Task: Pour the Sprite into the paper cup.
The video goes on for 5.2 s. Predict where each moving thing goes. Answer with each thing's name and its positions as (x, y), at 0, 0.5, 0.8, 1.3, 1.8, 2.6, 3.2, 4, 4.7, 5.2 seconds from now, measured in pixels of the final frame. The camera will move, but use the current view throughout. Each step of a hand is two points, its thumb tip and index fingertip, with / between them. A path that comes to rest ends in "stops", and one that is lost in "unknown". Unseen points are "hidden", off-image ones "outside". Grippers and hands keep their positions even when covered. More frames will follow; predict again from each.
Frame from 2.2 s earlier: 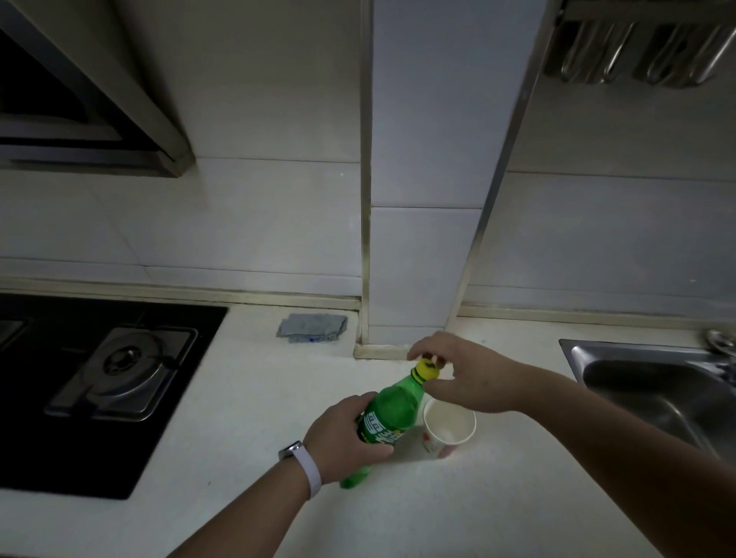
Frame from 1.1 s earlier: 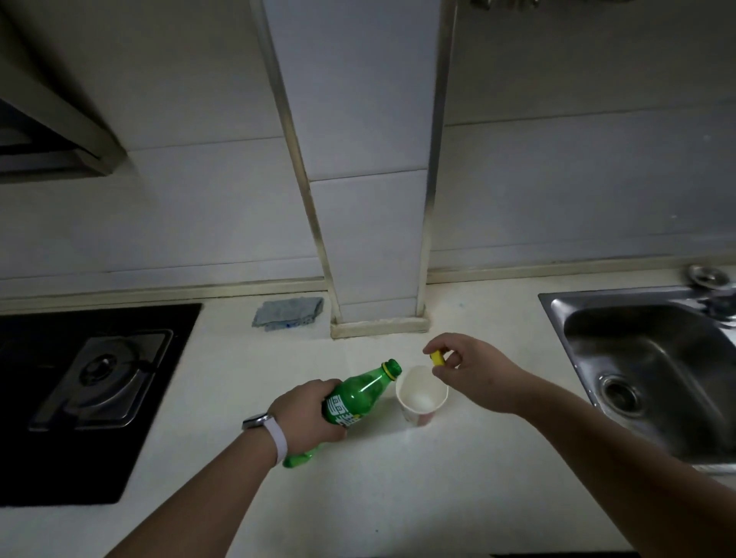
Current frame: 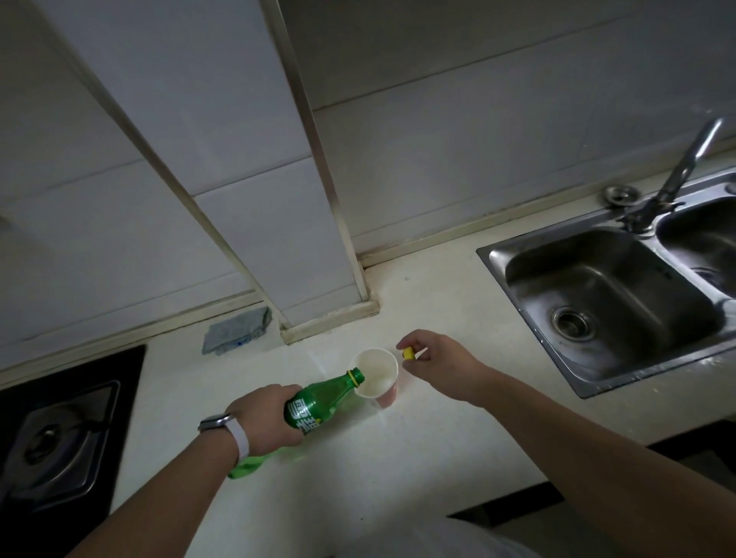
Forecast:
green Sprite bottle: (299, 416) (299, 416) (299, 415) (294, 416) (296, 407) (303, 421) (281, 432) (290, 435) (300, 427) (304, 426)
yellow bottle cap: (408, 353) (400, 351) (398, 353) (397, 357) (392, 360) (327, 344) (286, 374) (295, 374) (314, 364) (323, 362)
left hand: (302, 438)/(304, 412) (300, 437)/(301, 411) (300, 437)/(301, 408) (297, 437)/(297, 412) (307, 428)/(307, 394) (320, 443)/(306, 391) (296, 453)/(287, 400) (304, 455)/(294, 401) (316, 443)/(304, 395) (317, 442)/(310, 395)
right hand: (405, 359)/(398, 347) (397, 358)/(389, 345) (394, 359)/(386, 347) (394, 362)/(386, 349) (389, 368)/(382, 351) (331, 352)/(315, 333) (280, 381)/(267, 365) (286, 386)/(291, 359) (308, 370)/(299, 360) (301, 361)/(317, 364)

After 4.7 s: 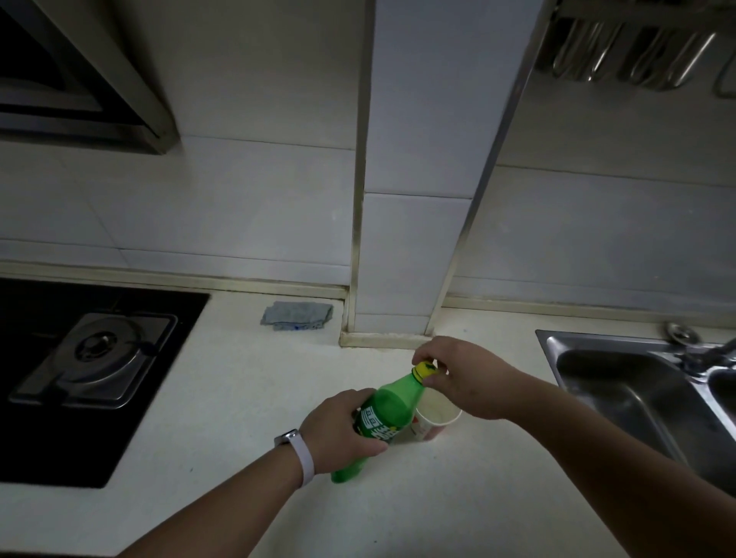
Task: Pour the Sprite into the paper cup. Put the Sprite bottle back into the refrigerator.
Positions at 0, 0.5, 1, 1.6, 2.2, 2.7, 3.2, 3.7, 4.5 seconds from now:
green Sprite bottle: (376, 423) (376, 425) (368, 418) (358, 420) (395, 415) (417, 386) (320, 419) outside hidden
yellow bottle cap: (424, 370) (427, 373) (427, 378) (408, 373) (446, 369) (393, 295) (262, 312) outside hidden
left hand: (391, 444)/(385, 396) (389, 444)/(386, 398) (381, 438)/(376, 390) (371, 438)/(369, 397) (410, 437)/(401, 394) (439, 401)/(418, 367) (359, 433)/(313, 388) outside unknown
right hand: (419, 374)/(409, 362) (410, 364)/(418, 372) (418, 347)/(424, 362) (405, 373)/(398, 365) (448, 371)/(438, 355) (449, 397)/(437, 403) (350, 430)/(329, 447) outside outside

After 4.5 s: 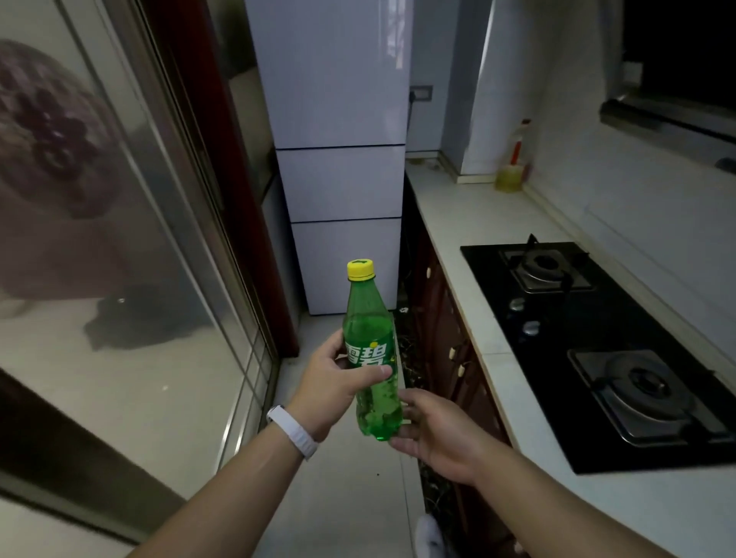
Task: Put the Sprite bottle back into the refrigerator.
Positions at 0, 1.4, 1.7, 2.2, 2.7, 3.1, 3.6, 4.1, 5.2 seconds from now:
green Sprite bottle: (371, 354) (310, 185) (287, 164) (287, 147) (289, 126) (279, 117) (267, 106) (264, 109) (257, 123)
yellow bottle cap: (361, 269) (300, 146) (278, 125) (278, 112) (274, 95) (264, 86) (250, 74) (247, 79) (237, 91)
white upper refrigerator door: (333, 63) (333, 63) (333, 63) (333, 63) (333, 63) (333, 63) (333, 63) (333, 63) (325, 50)
left hand: (388, 374)/(378, 336) (320, 192)/(313, 179) (296, 170)/(290, 159) (295, 153)/(289, 141) (298, 130)/(288, 121) (287, 121)/(278, 113) (276, 111)/(266, 101) (276, 113)/(262, 104) (270, 127)/(257, 117)
right hand: (395, 395)/(380, 398) (323, 214)/(317, 216) (301, 192)/(296, 198) (299, 172)/(293, 177) (301, 150)/(295, 156) (291, 140)/(286, 143) (270, 92)/(270, 92) (267, 95)/(266, 91) (273, 110)/(274, 109)

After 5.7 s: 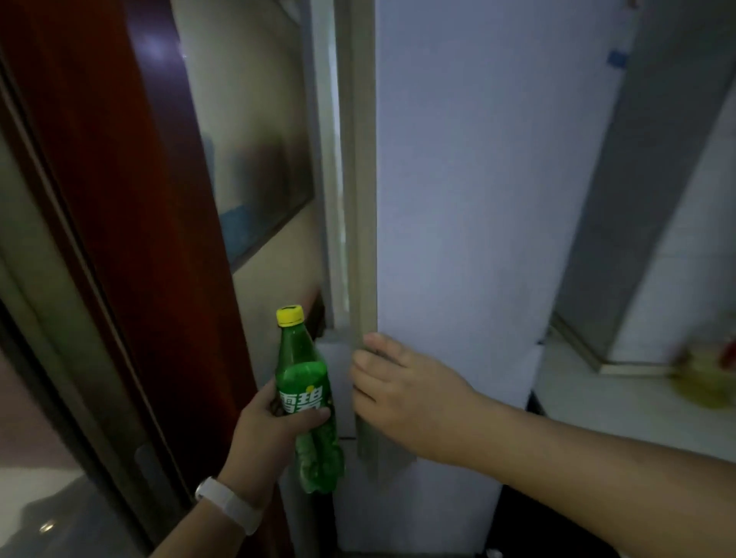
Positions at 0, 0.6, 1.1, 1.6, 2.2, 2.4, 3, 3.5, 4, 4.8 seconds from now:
green Sprite bottle: (306, 400) (433, 426) (626, 435) (655, 419) (636, 401) (611, 393) (438, 369) (387, 339) (430, 255) (425, 197)
yellow bottle cap: (290, 315) (427, 328) (658, 315) (696, 310) (677, 298) (648, 289) (441, 265) (388, 254) (437, 186) (428, 143)
white upper refrigerator door: (483, 196) (633, 228) outside outside outside (664, 189) stops
left hand: (329, 421)/(314, 383) (457, 461)/(445, 413) (644, 480)/(639, 424) (688, 469)/(662, 399) (674, 450)/(641, 383) (645, 443)/(619, 380) (459, 404)/(449, 351) (401, 360)/(396, 326) (449, 267)/(436, 246) (438, 206)/(431, 188)
right hand: (375, 384)/(377, 387) outside/(624, 531) outside outside outside outside (493, 454)/(501, 402) (388, 405)/(391, 387) (426, 306)/(422, 293) (426, 232)/(428, 228)

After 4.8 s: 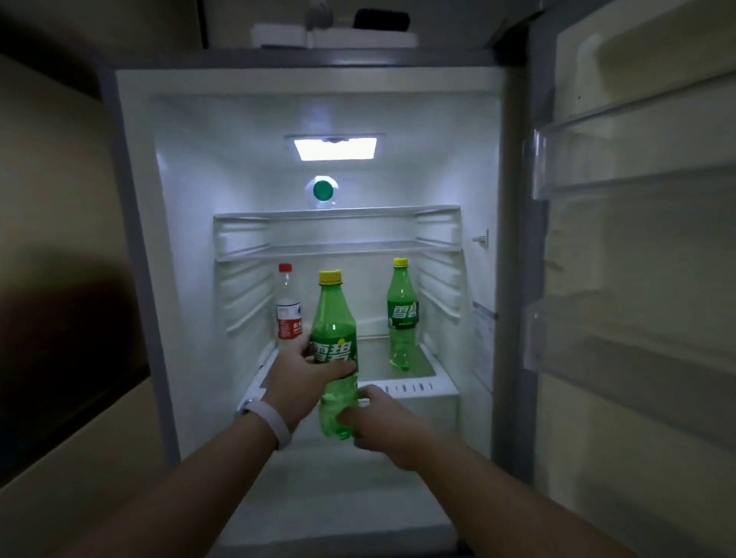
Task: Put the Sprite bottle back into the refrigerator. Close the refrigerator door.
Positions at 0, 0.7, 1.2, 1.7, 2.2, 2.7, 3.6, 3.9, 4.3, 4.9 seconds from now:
green Sprite bottle: (335, 354) (335, 322) stops
left hand: (352, 370)/(340, 342) (346, 330)/(336, 314) (344, 329)/(334, 313) (323, 346)/(309, 330) (300, 528)/(280, 488) outside unknown
right hand: (338, 414)/(345, 398) (336, 366)/(338, 359) (335, 363)/(337, 356) (352, 370)/(353, 374) (360, 516)/(370, 495) outside unknown

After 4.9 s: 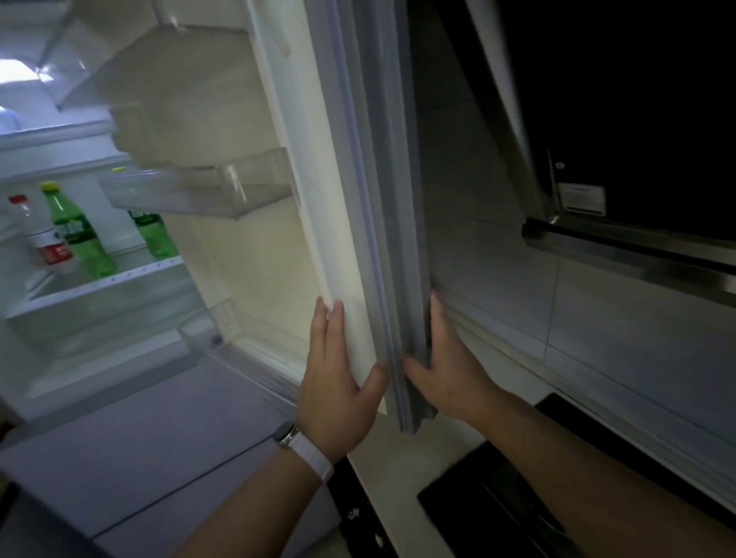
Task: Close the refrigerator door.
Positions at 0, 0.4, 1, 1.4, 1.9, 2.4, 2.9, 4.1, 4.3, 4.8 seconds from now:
white upper refrigerator door: (270, 196) (270, 210) (193, 258) (138, 264) (116, 237) (100, 256) (88, 263) (95, 253) (85, 245) (85, 245)
left hand: (384, 359)/(337, 297) (343, 387)/(300, 327) (79, 496)/(77, 432) outside outside outside outside outside (17, 414)/(1, 404) (43, 489)/(63, 481)
right hand: (395, 352)/(429, 282) (376, 394)/(412, 321) (170, 534)/(181, 435) outside outside outside (37, 379)/outside (59, 362)/(30, 345) (82, 385)/(79, 370) (118, 439)/(145, 428)

